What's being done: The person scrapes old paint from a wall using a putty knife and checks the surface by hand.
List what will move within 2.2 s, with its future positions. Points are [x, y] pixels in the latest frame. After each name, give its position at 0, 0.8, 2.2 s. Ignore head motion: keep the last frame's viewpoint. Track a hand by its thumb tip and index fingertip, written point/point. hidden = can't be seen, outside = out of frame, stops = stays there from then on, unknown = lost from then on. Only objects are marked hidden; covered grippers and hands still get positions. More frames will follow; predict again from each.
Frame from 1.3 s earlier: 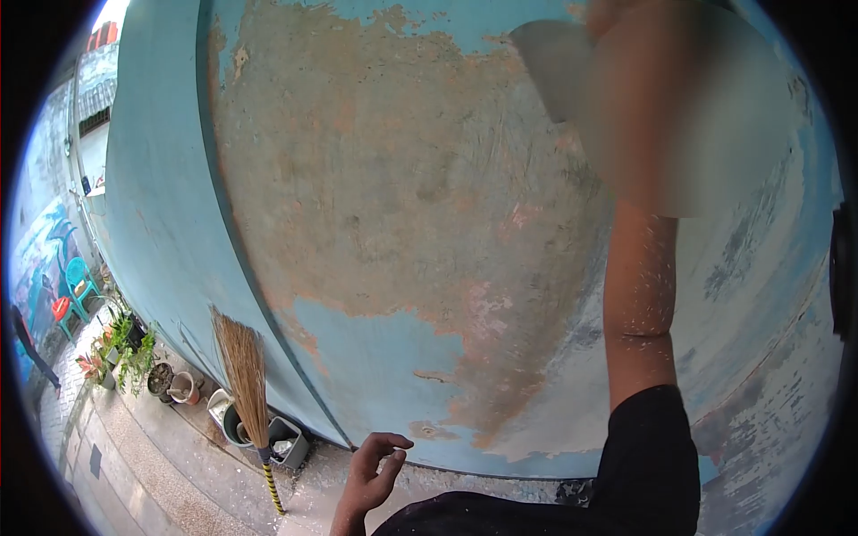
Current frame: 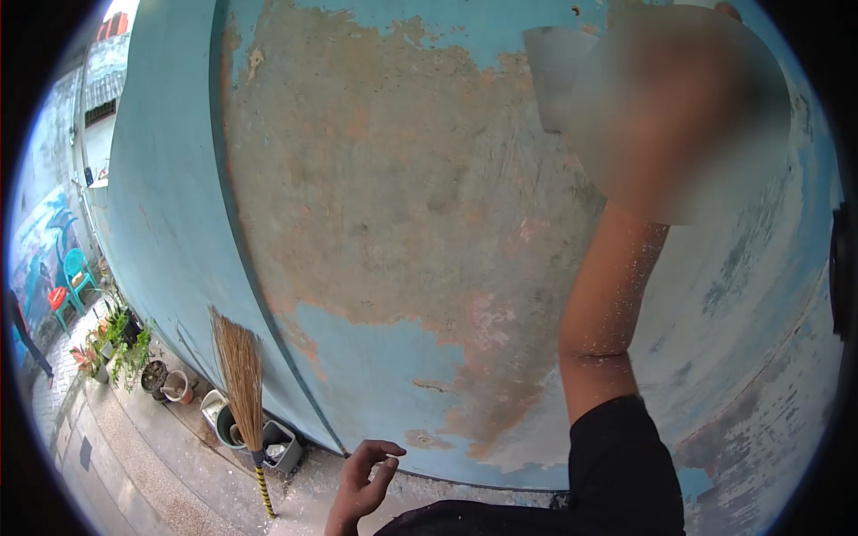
wide metal putty knife with black handle: [590, 78] [608, 87] [571, 88]
right hand: outside/[657, 22] [702, 2]/[695, 48] [584, 45]/[608, 29]

